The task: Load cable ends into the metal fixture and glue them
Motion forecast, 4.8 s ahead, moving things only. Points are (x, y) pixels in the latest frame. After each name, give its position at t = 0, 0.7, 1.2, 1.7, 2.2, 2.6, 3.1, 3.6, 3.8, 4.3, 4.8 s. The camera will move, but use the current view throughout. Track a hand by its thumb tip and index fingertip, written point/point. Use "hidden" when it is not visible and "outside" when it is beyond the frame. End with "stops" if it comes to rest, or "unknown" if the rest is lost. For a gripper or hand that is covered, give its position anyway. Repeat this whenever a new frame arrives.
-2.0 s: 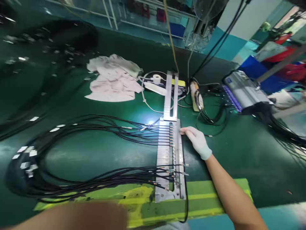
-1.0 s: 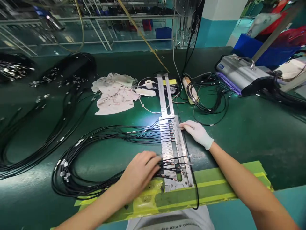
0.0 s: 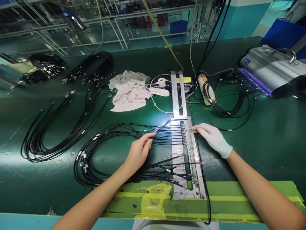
black cable with metal tip: (157, 131) (164, 136) (177, 145) (178, 145) (179, 144) (178, 145) (177, 145) (177, 145) (177, 145) hidden hidden
black cable with metal tip: hidden hidden hidden hidden hidden (176, 163) (176, 163) (173, 161) (176, 153) (177, 163) (172, 159)
left hand: (151, 140)/(154, 135) (162, 141)/(162, 138) (167, 151)/(175, 146) (168, 148)/(178, 145) (168, 147)/(179, 144) (168, 150)/(177, 146) (167, 156)/(175, 150) (161, 166)/(174, 162) (161, 163)/(173, 154) (171, 166)/(177, 158) unknown
right hand: (198, 129)/(193, 130) (198, 128)/(192, 129) (198, 128)/(193, 129) (198, 127)/(193, 129) (198, 127)/(194, 129) (198, 127)/(193, 129) (199, 128)/(193, 129) (199, 129)/(193, 129) (199, 129)/(193, 129) (185, 170)/(184, 156) (186, 170)/(189, 162)

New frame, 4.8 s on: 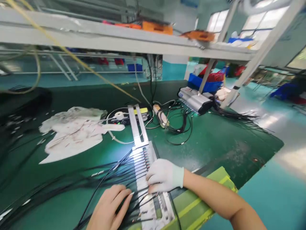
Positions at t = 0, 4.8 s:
right hand: (147, 198)/(151, 188) (155, 179)/(152, 181)

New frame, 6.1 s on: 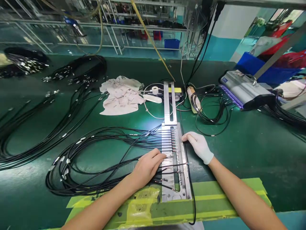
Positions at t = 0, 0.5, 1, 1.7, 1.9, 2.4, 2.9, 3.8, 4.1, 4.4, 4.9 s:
black cable with metal tip: (166, 157) (171, 153) (172, 151) (175, 149) (173, 149) (171, 152) (170, 157) (172, 154) (170, 153) (171, 152) (172, 150)
left hand: (162, 159)/(167, 157) (168, 156)/(172, 154) (170, 154)/(173, 153) (172, 154)/(175, 151) (171, 154)/(173, 152) (166, 157)/(170, 154) (169, 163)/(173, 158) (174, 156)/(176, 155) (171, 155)/(172, 154) (169, 154)/(173, 154) (169, 153)/(174, 152)
right hand: (188, 136)/(184, 141) (188, 134)/(184, 140) (187, 134)/(184, 140) (188, 133)/(185, 139) (188, 133)/(185, 139) (180, 151)/(179, 152) (177, 157)/(176, 158) (177, 153)/(179, 157) (179, 150)/(183, 155) (187, 140)/(189, 146) (185, 138)/(185, 144)

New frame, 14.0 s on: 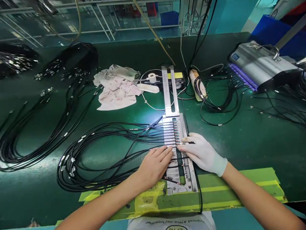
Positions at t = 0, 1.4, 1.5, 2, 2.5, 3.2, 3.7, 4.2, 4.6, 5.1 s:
black cable with metal tip: (174, 159) (175, 153) (172, 154) (169, 149) (171, 148) stops
black cable with metal tip: hidden (172, 167) (172, 167) (172, 167) (172, 167) (168, 168) (171, 159) (170, 154) stops
left hand: (168, 162)/(174, 154) (173, 159)/(176, 155) (172, 158)/(174, 156) (161, 153)/(171, 150) (162, 154)/(172, 150) (164, 170)/(168, 160) (168, 164)/(170, 161) (157, 159)/(170, 154) (157, 160)/(170, 154) (160, 159)/(171, 154)
right hand: (189, 153)/(180, 149) (197, 140)/(192, 138) (197, 140)/(192, 138) (196, 138)/(191, 137) stops

